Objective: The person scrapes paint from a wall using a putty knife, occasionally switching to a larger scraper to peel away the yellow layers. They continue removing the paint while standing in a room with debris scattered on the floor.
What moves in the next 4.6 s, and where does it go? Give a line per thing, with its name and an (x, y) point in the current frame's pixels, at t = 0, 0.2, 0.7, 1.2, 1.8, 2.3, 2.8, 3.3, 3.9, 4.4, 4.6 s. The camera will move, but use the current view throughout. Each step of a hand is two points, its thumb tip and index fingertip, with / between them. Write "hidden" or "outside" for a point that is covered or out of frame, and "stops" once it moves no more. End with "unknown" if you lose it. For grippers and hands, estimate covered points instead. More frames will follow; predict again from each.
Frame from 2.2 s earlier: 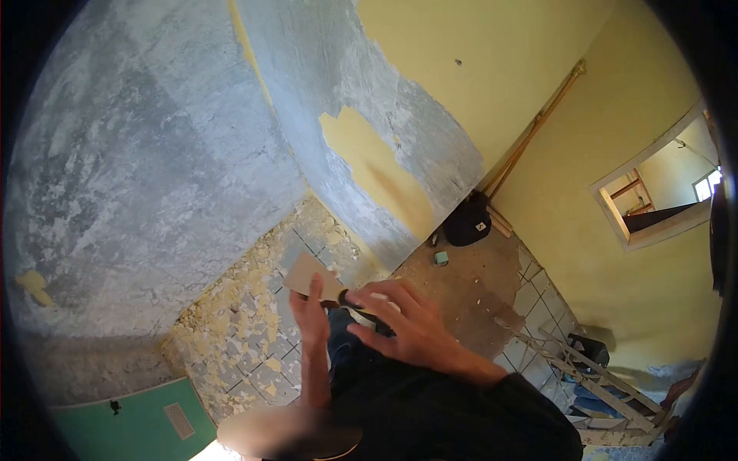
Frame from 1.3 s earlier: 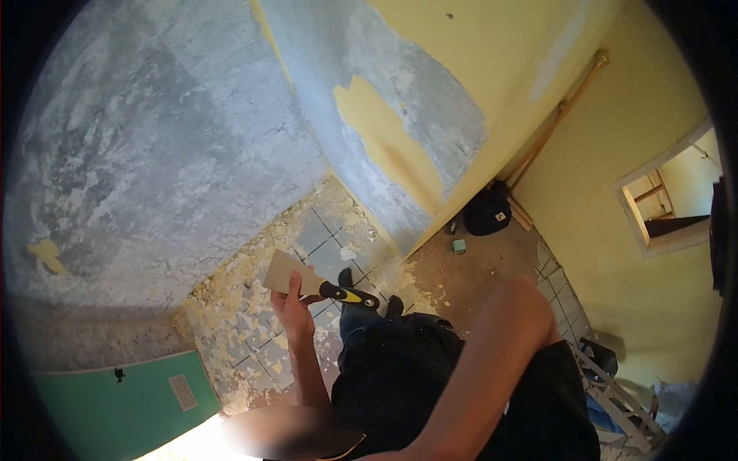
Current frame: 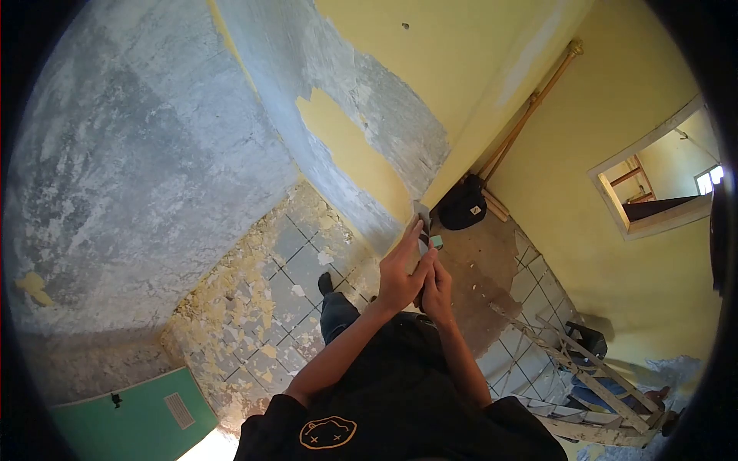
putty knife with black and yellow handle: (423, 228) (426, 224) (411, 214) (418, 214) (420, 212) (424, 224) (414, 210) (429, 212) stops
left hand: (430, 251)/(416, 220) (433, 246)/(421, 218) (417, 230)/(404, 201) (426, 238)/(417, 210) (424, 237)/(418, 206) (422, 241)/(418, 210) (420, 231)/(414, 200) (431, 236)/(425, 204) (429, 239)/(421, 210) (428, 232)/(422, 203) (429, 232)/(423, 204)
right hand: (426, 262)/(417, 248) (425, 257)/(421, 242) (412, 250)/(413, 231) (416, 251)/(417, 236) (416, 253)/(414, 242) (413, 257)/(410, 248) (412, 251)/(410, 241) (424, 253)/(419, 240) (420, 253)/(417, 243) (418, 249)/(418, 232) (418, 251)/(415, 239)

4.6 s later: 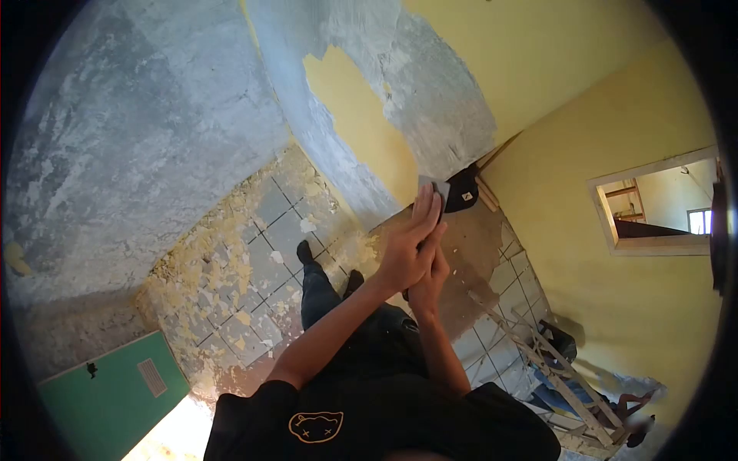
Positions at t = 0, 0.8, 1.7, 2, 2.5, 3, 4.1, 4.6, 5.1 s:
putty knife with black and yellow handle: (438, 202) (430, 193) (435, 199) (430, 199) (429, 192) (430, 186) (430, 186) (435, 186) (428, 185)
left hand: (439, 224)/(437, 193) (434, 213)/(428, 179) (438, 221)/(435, 186) (430, 228)/(429, 197) (434, 223)/(432, 193) (435, 216)/(431, 185) (436, 212)/(431, 177) (440, 211)/(434, 176) (430, 214)/(425, 179)

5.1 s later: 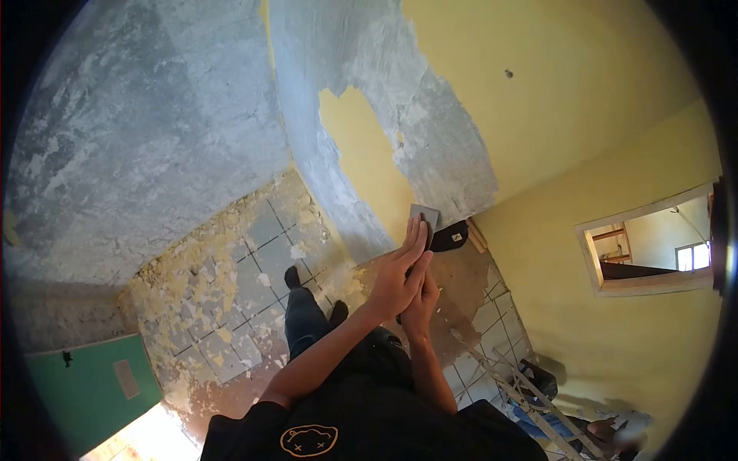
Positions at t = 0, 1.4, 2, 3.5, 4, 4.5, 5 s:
putty knife with black and yellow handle: (426, 229) (432, 231) (424, 218) (425, 233) (415, 201) (428, 222) (433, 226)
left hand: (427, 256)/(424, 224) (432, 255)/(429, 222) (429, 242)/(425, 207) (429, 256)/(427, 223) (422, 232)/(417, 198) (429, 249)/(426, 212) (430, 248)/(426, 210)
right hand: (415, 268)/(412, 253) (415, 273)/(416, 257) (411, 267)/(415, 249) (411, 269)/(417, 250) (407, 248)/(407, 234) (417, 261)/(413, 250) (419, 266)/(417, 253)

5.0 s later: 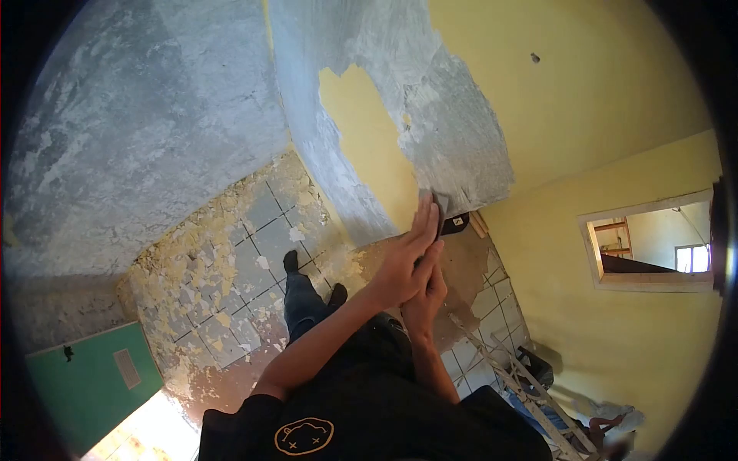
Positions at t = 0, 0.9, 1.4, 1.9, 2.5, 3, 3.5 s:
putty knife with black and yellow handle: (438, 214) (427, 196) (429, 189) (439, 204) (435, 215) (444, 218) (440, 216)
left hand: (436, 238)/(432, 197) (429, 226)/(427, 185) (432, 222)/(428, 178) (437, 229)/(436, 187) (435, 242)/(435, 202) (441, 242)/(438, 201) (436, 236)/(434, 196)
right hand: (423, 255)/(420, 242) (411, 241)/(421, 221) (419, 238)/(419, 221) (418, 236)/(416, 222) (419, 257)/(417, 240) (432, 256)/(429, 238) (424, 252)/(417, 237)

